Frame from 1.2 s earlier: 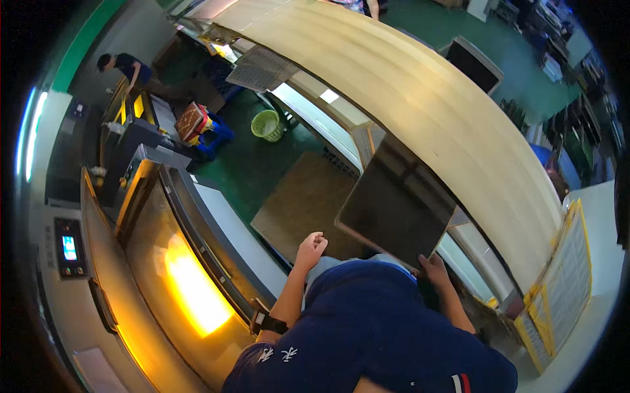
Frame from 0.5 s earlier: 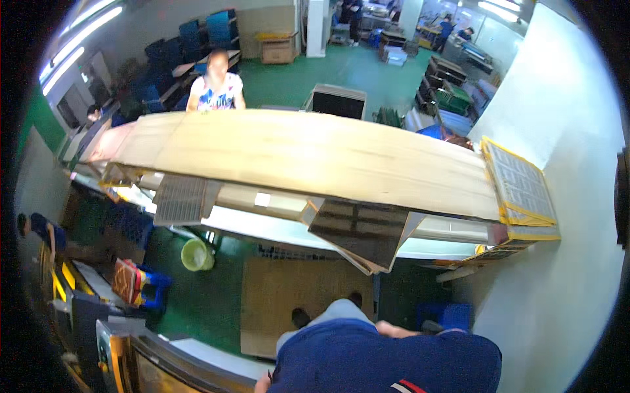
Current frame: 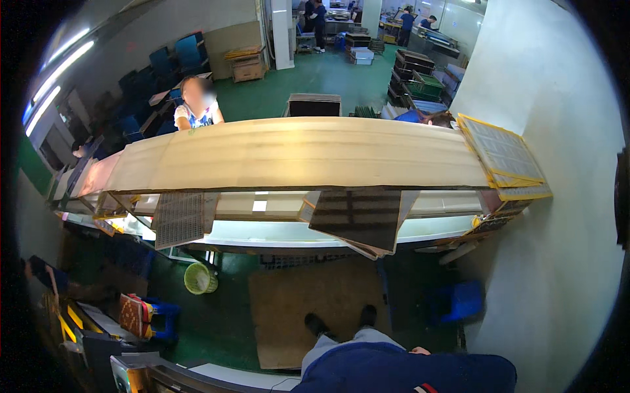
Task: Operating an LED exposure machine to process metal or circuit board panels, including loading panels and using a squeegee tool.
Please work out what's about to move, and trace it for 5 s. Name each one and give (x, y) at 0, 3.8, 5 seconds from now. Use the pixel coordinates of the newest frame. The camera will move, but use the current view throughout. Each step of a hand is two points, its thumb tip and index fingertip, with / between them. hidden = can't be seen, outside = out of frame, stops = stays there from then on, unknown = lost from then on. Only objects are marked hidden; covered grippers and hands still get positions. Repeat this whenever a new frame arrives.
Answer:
left hand: (299, 387)/(292, 391) outside outside

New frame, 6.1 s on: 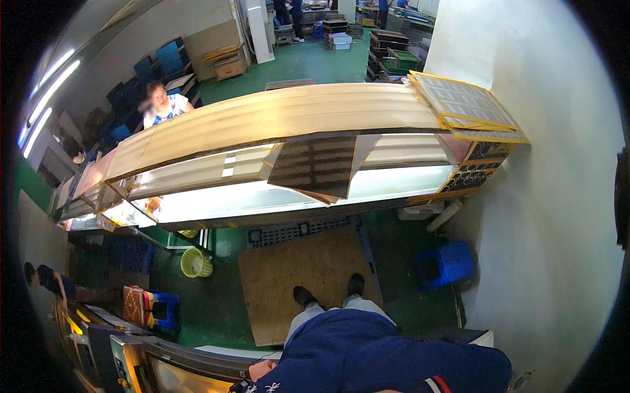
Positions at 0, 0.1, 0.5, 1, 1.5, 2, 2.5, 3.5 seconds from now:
dark circuit board panel: hidden hidden hidden hidden hidden hidden (279, 114) outside
left hand: (276, 369)/(271, 367) (275, 367)/(271, 368) (279, 366)/(275, 370) (282, 369)/(278, 373) (284, 375)/(280, 377) (285, 327)/(289, 326) (335, 333)/(333, 333) outside
right hand: (405, 342)/(407, 339) (402, 339)/(405, 337) (404, 332)/(406, 331) (390, 303)/(389, 306) (331, 257)/(332, 260) (314, 234)/(308, 235) (254, 160)/(246, 134) (271, 392)/outside

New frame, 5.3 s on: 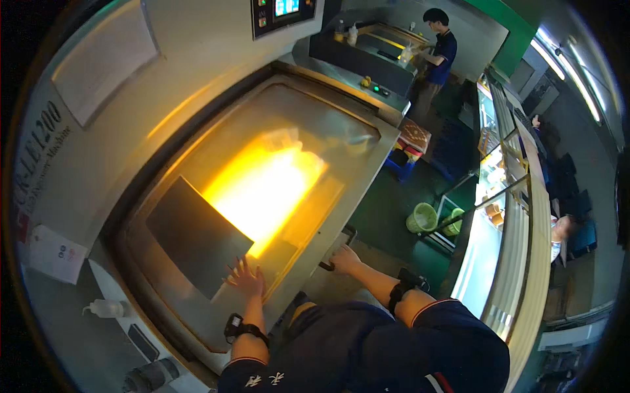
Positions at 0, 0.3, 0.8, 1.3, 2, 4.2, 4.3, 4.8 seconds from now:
yellow squeegee: hidden hidden hidden hidden (342, 251) (178, 182) (181, 184) (280, 278)
exposure frame lid with clear film and black handle: (258, 196) (254, 211) stops
right hand: (335, 269)/(335, 264) (348, 268)/(346, 262) (344, 231)/(340, 221) (343, 227)/(339, 221) (357, 242)/(343, 244) (204, 166)/(189, 169) (207, 166)/(192, 170) (307, 258)/(286, 255)

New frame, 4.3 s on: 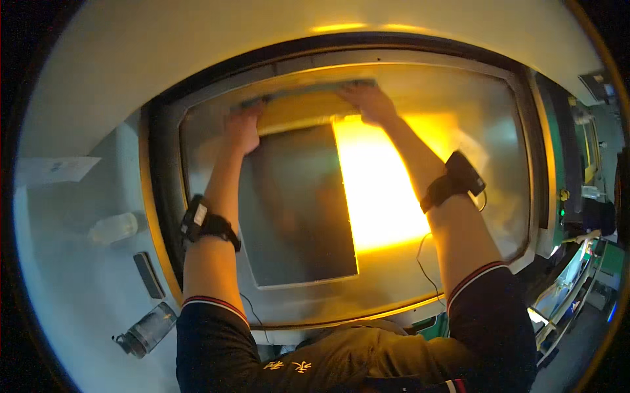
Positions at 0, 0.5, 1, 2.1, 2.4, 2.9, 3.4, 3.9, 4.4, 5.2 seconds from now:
yellow squeegee: (307, 105) (339, 300) (384, 263) (309, 270) (277, 136) (372, 245) (367, 279) (408, 253) stops
second exposure frame lid with clear film and black handle: hidden hidden hidden hidden hidden hidden hidden (338, 79) (338, 79) (356, 152)
left hand: (247, 126)/(261, 100) (293, 333)/(304, 310) (356, 321)/(362, 296) (266, 308)/(272, 285) (254, 185)/(248, 168) (310, 277)/(323, 252) (328, 313)/(330, 291) (361, 348)/(352, 342) (363, 353)/(356, 346) (321, 368)/(316, 361)
right hand: (361, 105)/(336, 91) (380, 312)/(368, 301) (541, 211)/(552, 205) (433, 320)/(444, 310) (439, 317)/(453, 307) (420, 309)/(440, 292) (415, 277)/(404, 268) (450, 255)/(441, 245) (413, 256)/(412, 247) (414, 303)/(425, 294)

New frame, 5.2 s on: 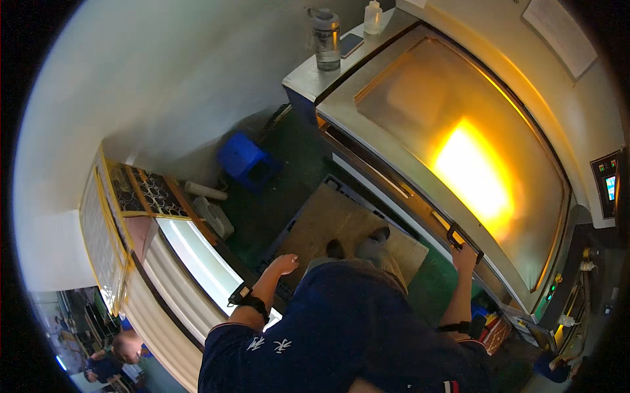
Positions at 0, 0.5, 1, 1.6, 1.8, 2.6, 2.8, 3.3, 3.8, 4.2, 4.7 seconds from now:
pale patterned circuit board panel: hidden hidden hidden outside outside outside outside outside (531, 209) (519, 172) (514, 170)
second exposure frame lid with clear film and black handle: (465, 159) (461, 152) (468, 162) (476, 161) (476, 147) (579, 142) stops
left hand: (298, 264)/(297, 257) (358, 219)/(358, 208) (353, 131)/(355, 140) (345, 146)/(342, 160) (361, 146)/(368, 158) (470, 88)/(474, 85) (436, 172)/(443, 158) (425, 178)/(433, 160) (422, 183)/(429, 164) (412, 198)/(409, 177) (389, 305)/(369, 296)
right hand: (452, 247)/(461, 248) (438, 257)/(445, 260) (432, 252)/(437, 256) (430, 243)/(435, 255) (457, 238)/(463, 253) outside outside outside (511, 247)/(515, 237) (492, 204)/(498, 193) (495, 196)/(501, 185)

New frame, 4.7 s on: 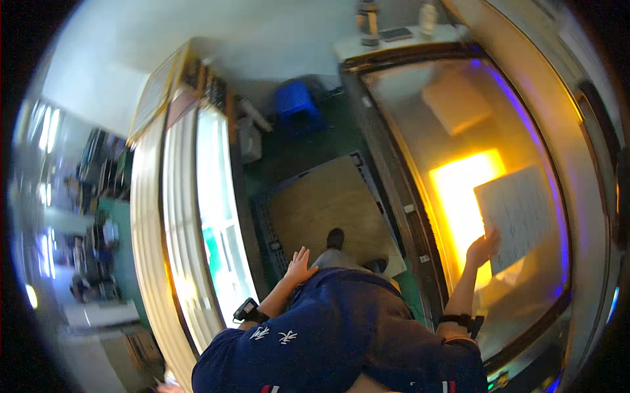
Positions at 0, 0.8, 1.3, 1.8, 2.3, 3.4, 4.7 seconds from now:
yellow squeegee: (414, 262) (414, 262) (414, 262) hidden hidden hidden (448, 263)
second exposure frame lid with clear film and black handle: (571, 138) (565, 148) (516, 199) (488, 200) (480, 200) stops
left hand: (318, 268)/(308, 249) (306, 272)/(303, 266) (437, 204)/(455, 203) (405, 187)/(402, 205) (384, 200)/(382, 218) (280, 259)/(279, 256) (431, 234)/(451, 237)

